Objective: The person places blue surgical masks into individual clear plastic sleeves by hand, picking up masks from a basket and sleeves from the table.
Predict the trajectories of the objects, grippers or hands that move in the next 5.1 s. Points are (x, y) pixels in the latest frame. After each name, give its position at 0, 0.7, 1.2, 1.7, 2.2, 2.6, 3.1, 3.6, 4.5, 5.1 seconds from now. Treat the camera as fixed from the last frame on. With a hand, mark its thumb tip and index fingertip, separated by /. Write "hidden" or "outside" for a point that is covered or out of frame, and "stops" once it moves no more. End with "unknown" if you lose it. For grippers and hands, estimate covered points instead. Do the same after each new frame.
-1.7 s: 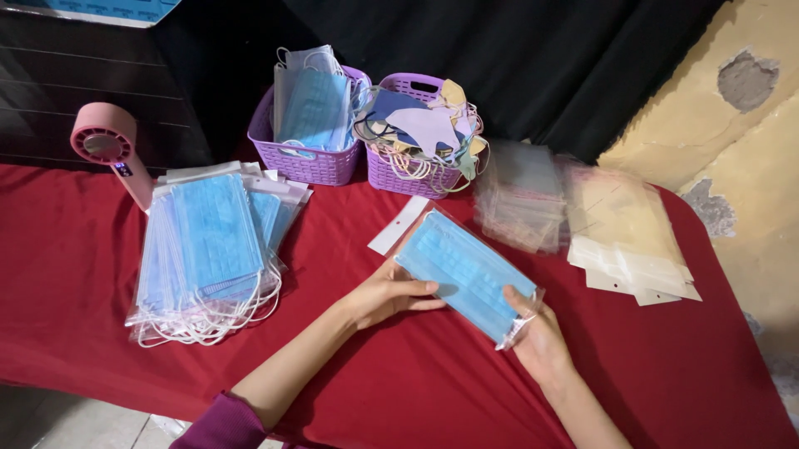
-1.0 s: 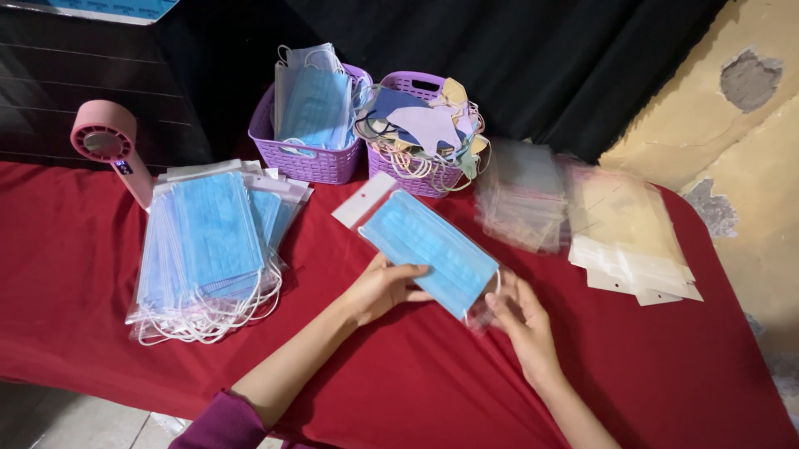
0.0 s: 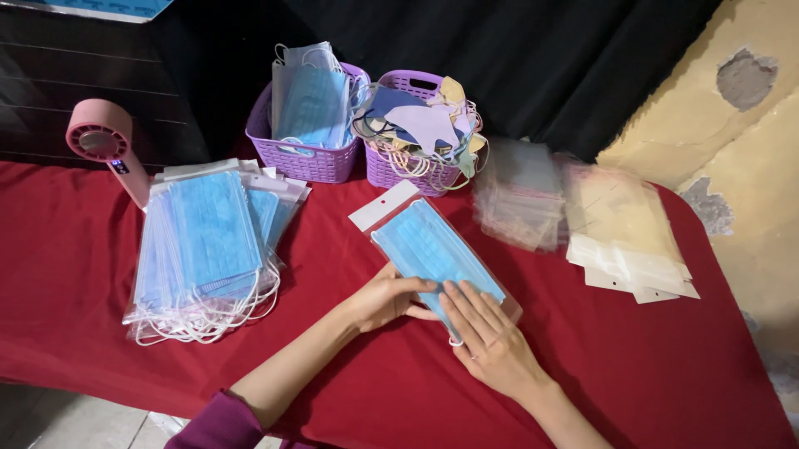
blue mask in clear sleeve: (436, 259) (438, 262) (277, 215) (217, 234) stops
bright blue surgical mask: (312, 105) (312, 105) (312, 105) (312, 105) (312, 105) (316, 88) (416, 141) (419, 289) stops
clear plastic sleeve: hidden hidden hidden hidden hidden hidden hidden (628, 230) (492, 274) (496, 287)
left hand: (436, 286)/(441, 271) (426, 266)/(439, 270) (268, 214)/(267, 203) (223, 152)/(222, 136) (288, 121)/(282, 114) (282, 100)/(271, 93) (364, 172)/(363, 163) (407, 249)/(414, 237) (469, 296)/(466, 246) (451, 288)/(466, 251)
right hand: (454, 331)/(442, 298) (451, 331)/(444, 292) (449, 330)/(443, 288) (449, 329)/(442, 292) (448, 330)/(444, 291) (446, 329)/(441, 292) (571, 261)/(583, 233) (628, 273)/(637, 280) (522, 289)/(504, 263) (488, 304)/(480, 280)

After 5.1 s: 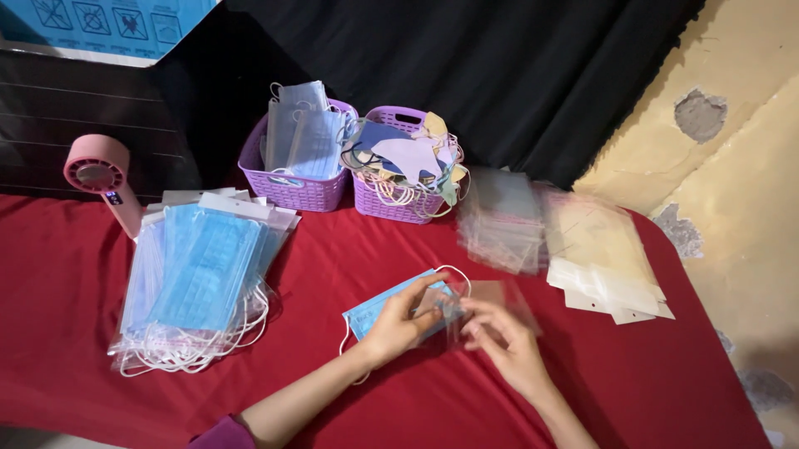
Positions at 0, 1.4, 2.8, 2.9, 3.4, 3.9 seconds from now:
bright blue surgical mask: (385, 307) (385, 307) (413, 331) stops
clear plastic sleeve: (481, 312) (400, 262) (396, 258) (398, 260) (412, 273) (411, 263)
left hand: (437, 313)/(450, 276) (399, 259)/(405, 242) (388, 255)/(381, 231) (392, 259)/(383, 233) (423, 289)/(420, 255) (402, 262)/(395, 232)
right hand: (472, 328)/(464, 305) (464, 330)/(457, 320) (448, 360)/(454, 366) (450, 356)/(456, 364) (477, 319)/(458, 317) (429, 327)/(425, 301)

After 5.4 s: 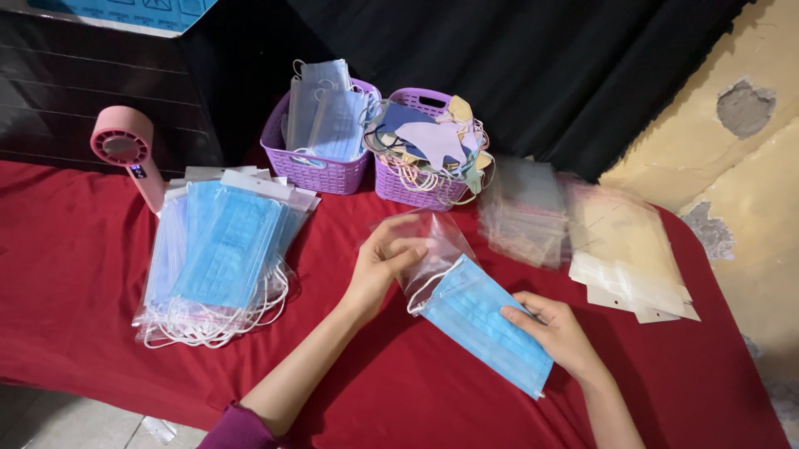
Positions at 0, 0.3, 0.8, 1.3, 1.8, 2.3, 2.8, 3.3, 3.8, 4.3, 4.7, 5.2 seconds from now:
bright blue surgical mask: (487, 324) (493, 319) (496, 313) (475, 298) (470, 283) (473, 279) (462, 271) (456, 264) (449, 266) (445, 262) (372, 233) (173, 229)
clear plastic sleeve: (422, 253) (429, 255) (435, 260) (436, 260) (431, 260) (453, 260) (449, 263) (442, 259) (438, 259) (442, 259) (370, 232) (172, 229)
left hand: (423, 251)/(418, 218) (432, 259)/(426, 220) (450, 284)/(439, 234) (452, 287)/(451, 268) (448, 282)/(445, 273) (432, 258)/(437, 258) (441, 275)/(439, 259) (449, 277)/(452, 266) (445, 276)/(446, 265) (453, 287)/(456, 276) (382, 248)/(336, 199) (161, 207)/(121, 164)
right hand: (503, 311)/(493, 314) (509, 307)/(497, 307) (510, 301)/(499, 304) (512, 296)/(503, 286) (501, 295)/(494, 296) (507, 293)/(499, 290) (508, 292)/(505, 288) (501, 297)/(506, 302) (492, 303)/(502, 318) (489, 305)/(495, 319) (486, 303)/(484, 288) (463, 319)/(460, 291)

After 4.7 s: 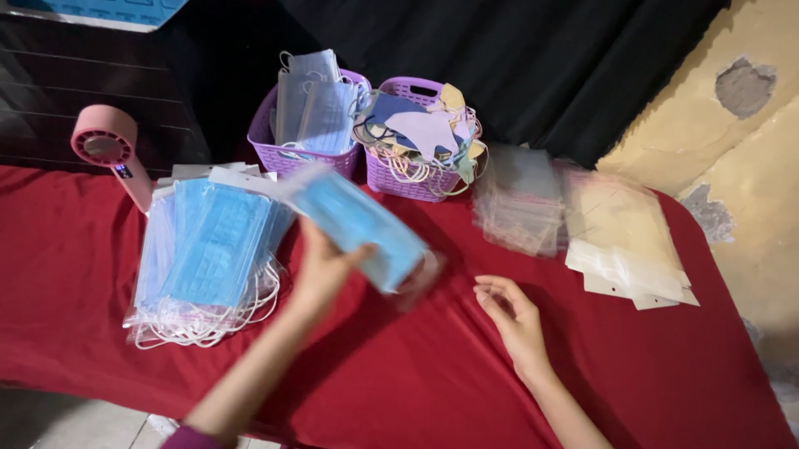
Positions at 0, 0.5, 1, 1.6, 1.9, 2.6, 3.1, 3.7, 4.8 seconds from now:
bright blue surgical mask: (357, 229) (148, 233) stops
clear plastic sleeve: (355, 228) (148, 233) stops
pale blue surgical mask: (326, 117) (326, 117) (326, 117) (359, 90) (417, 281) stops
clear plastic sleeve: hidden hidden hidden hidden (623, 235) (569, 289) (421, 310) (401, 356) (435, 313)
left hand: (372, 244)/(324, 195) (147, 209)/(104, 166) (310, 136)/(294, 130) (314, 119)/(314, 111) (375, 254)/(382, 239) (450, 281)/(465, 282) (432, 272)/(442, 281) (448, 326)/(450, 339) (405, 304)/(417, 295)
right hand: (480, 296)/(478, 280) (458, 312)/(454, 285) (460, 313)/(456, 285) (459, 313)/(455, 284) (572, 265)/(576, 251) (551, 271)/(541, 268) (403, 394)/(403, 347) (471, 310)/(460, 281) (509, 300)/(499, 286)

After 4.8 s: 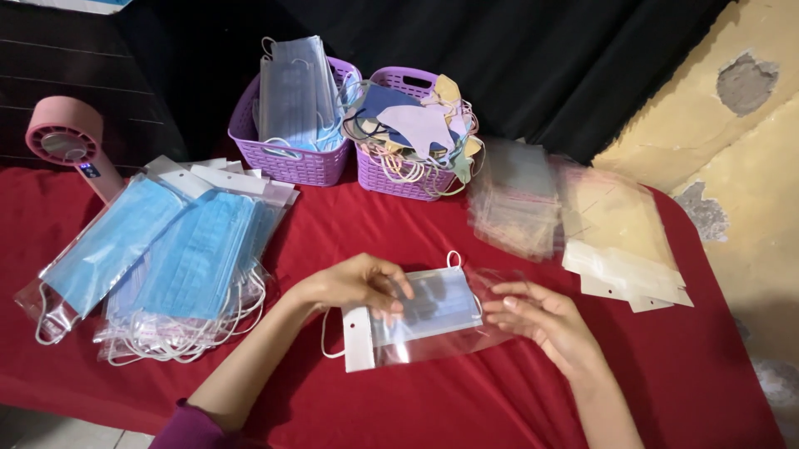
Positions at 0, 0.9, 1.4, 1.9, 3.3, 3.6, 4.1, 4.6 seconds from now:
pale blue surgical mask: (422, 306) (422, 306) (422, 306) (419, 326) (465, 313) (474, 316) (483, 318) (475, 319)
clear plastic sleeve: (431, 322) (432, 247) (406, 231) (387, 231) (418, 244) stops
left hand: (400, 311)/(411, 301) (432, 278)/(433, 243) (372, 221)/(367, 188) (370, 219)/(355, 181) (403, 261)/(402, 200) (406, 264)/(401, 197) (407, 264)/(404, 200) (415, 282)/(407, 202)
right hand: (507, 306)/(496, 290) (493, 294)/(469, 265) (442, 328)/(432, 314) (441, 327)/(442, 288) (495, 300)/(486, 289) (500, 300)/(486, 290) (501, 296)/(490, 291) (486, 318)/(475, 297)

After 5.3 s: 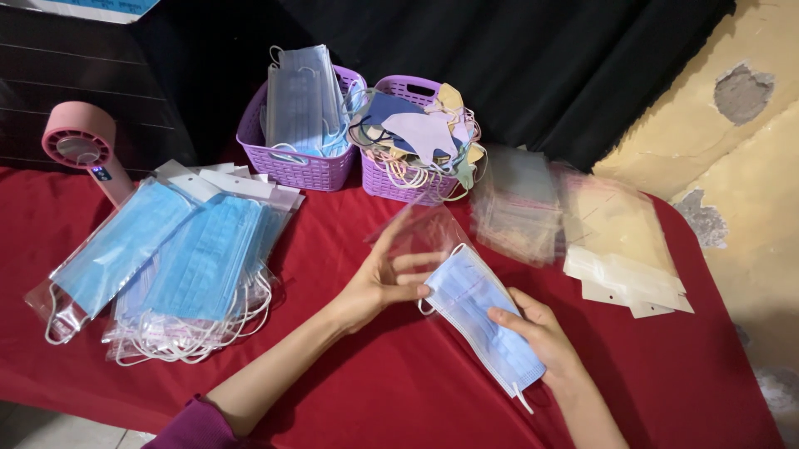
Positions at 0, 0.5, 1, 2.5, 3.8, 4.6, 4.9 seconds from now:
pale blue surgical mask: (483, 318) (455, 298) (444, 282) (421, 260) (180, 239) stops
clear plastic sleeve: (424, 249) (429, 262) (432, 265) (418, 257) (180, 239) stops
pale blue surgical mask: (300, 99) (300, 99) (300, 99) (300, 99) (309, 100) (410, 244) (424, 292)
left hand: (426, 293)/(412, 208) (423, 286)/(408, 209) (434, 298)/(425, 254) (430, 286)/(434, 274) (283, 129)/(274, 111) (379, 242)/(392, 221) (402, 265)/(407, 239)
right hand: (489, 313)/(482, 303) (498, 304)/(490, 297) (492, 302)/(481, 292) (477, 311)/(472, 314) (459, 323)/(452, 299) (616, 269)/(623, 250) (616, 290)/(620, 277)

